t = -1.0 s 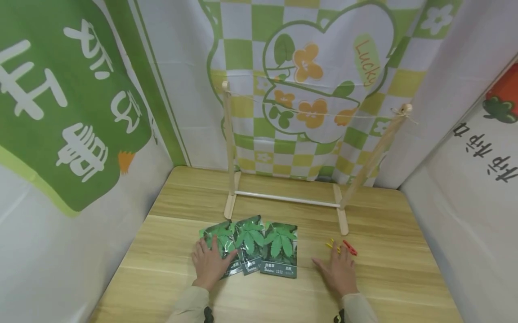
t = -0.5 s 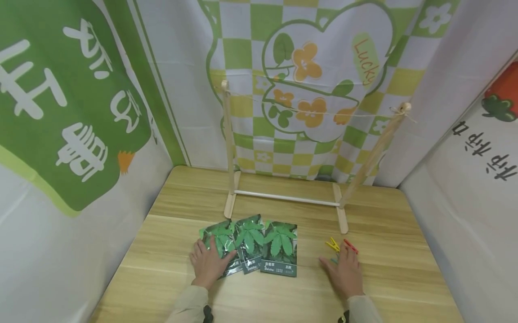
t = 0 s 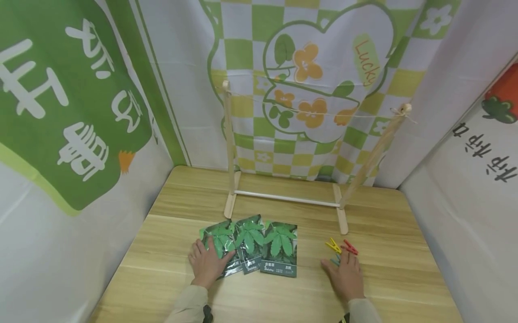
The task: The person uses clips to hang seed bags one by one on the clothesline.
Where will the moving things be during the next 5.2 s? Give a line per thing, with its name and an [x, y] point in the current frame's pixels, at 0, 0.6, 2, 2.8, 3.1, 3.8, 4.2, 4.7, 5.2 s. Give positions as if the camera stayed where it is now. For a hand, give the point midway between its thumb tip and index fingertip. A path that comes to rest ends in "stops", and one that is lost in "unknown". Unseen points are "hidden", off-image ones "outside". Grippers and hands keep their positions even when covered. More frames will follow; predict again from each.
green seed bag: [221, 246] [221, 246] [220, 248] [218, 250] [214, 250] [209, 244] [209, 240] [212, 230] [212, 220]
blue clip: [337, 260] [337, 260] [340, 259] [340, 258] [340, 257] [340, 252] [338, 246] [336, 235] [338, 223]
left hand: [217, 241] [215, 240] [202, 240] [200, 242] [194, 241] [188, 238] [189, 235] [192, 224] [191, 215]
right hand: [325, 251] [325, 252] [328, 254] [329, 253] [328, 252] [326, 245] [325, 242] [327, 232] [327, 220]

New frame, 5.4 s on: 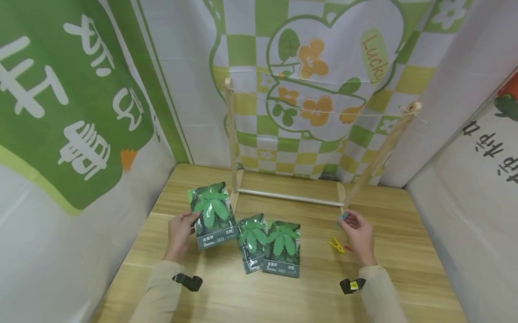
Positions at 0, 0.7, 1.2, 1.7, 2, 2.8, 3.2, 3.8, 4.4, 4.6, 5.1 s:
green seed bag: [213, 214] [215, 199] [216, 187] [218, 179] [221, 170] [235, 159] [242, 152] [247, 144] [256, 140] [259, 139] [262, 138]
blue clip: [343, 217] [345, 196] [345, 184] [345, 170] [344, 161] [339, 138] [331, 120] [311, 102] [283, 93] [277, 96] [270, 102]
left hand: [192, 210] [193, 194] [193, 182] [196, 173] [198, 165] [212, 154] [219, 147] [224, 139] [233, 135] [235, 134] [239, 133]
right hand: [332, 214] [335, 193] [335, 180] [336, 168] [334, 159] [331, 135] [323, 119] [303, 100] [277, 90] [271, 91] [262, 98]

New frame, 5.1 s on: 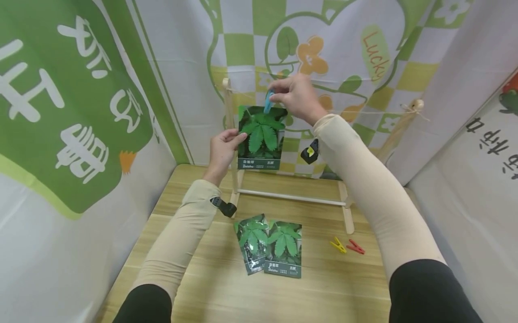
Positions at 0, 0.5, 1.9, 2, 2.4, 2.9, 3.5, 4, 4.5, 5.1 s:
left hand: [238, 134] [239, 134] [235, 136] [234, 137] [236, 143] [236, 150] [236, 159] [236, 168] [236, 179] [236, 187]
right hand: [261, 97] [263, 99] [282, 117] [284, 120] [287, 130] [289, 140] [294, 153] [301, 164] [309, 175] [313, 187]

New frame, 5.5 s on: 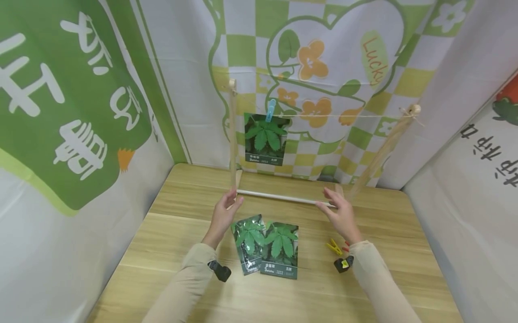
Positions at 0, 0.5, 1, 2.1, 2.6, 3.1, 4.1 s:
left hand: [233, 193] [232, 200] [232, 207] [235, 219] [239, 224] [241, 225] [245, 227]
right hand: [312, 195] [317, 201] [321, 207] [336, 225] [335, 233] [336, 240] [338, 242]

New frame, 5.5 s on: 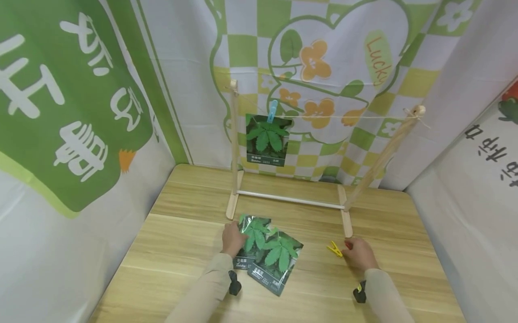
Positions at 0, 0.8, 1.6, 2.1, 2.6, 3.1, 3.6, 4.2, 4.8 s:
green seed bag: [253, 242] [250, 243] [241, 233] [239, 228] [240, 223] [245, 220] [248, 216] [255, 209] [259, 199]
red clip: [349, 244] [348, 243] [347, 237] [347, 233] [347, 229] [348, 221] [350, 212] [355, 201] [356, 191]
left hand: [237, 227] [232, 226] [223, 218] [220, 213] [220, 210] [224, 207] [226, 202] [233, 196] [236, 187]
right hand: [334, 244] [334, 244] [331, 235] [330, 231] [330, 226] [331, 219] [332, 210] [337, 199] [341, 187]

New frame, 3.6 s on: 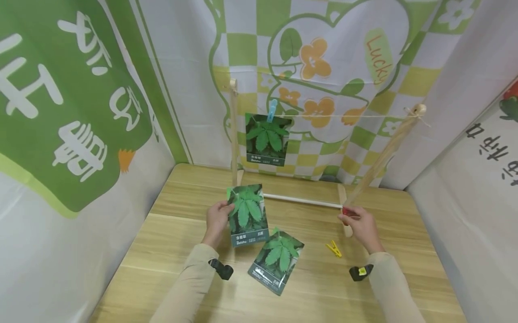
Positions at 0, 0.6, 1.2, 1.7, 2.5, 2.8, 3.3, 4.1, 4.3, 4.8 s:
green seed bag: [248, 215] [255, 208] [259, 199] [264, 192] [276, 182] [281, 182] [289, 179] [300, 169] [301, 166] [306, 162]
red clip: [350, 212] [355, 200] [355, 190] [351, 181] [350, 159] [347, 148] [343, 136] [340, 114] [338, 110] [330, 106]
left hand: [226, 202] [233, 195] [236, 187] [241, 180] [252, 171] [257, 170] [265, 166] [276, 155] [277, 152] [282, 147]
right hand: [332, 209] [338, 198] [341, 186] [340, 176] [341, 155] [338, 145] [335, 132] [331, 110] [330, 106] [323, 99]

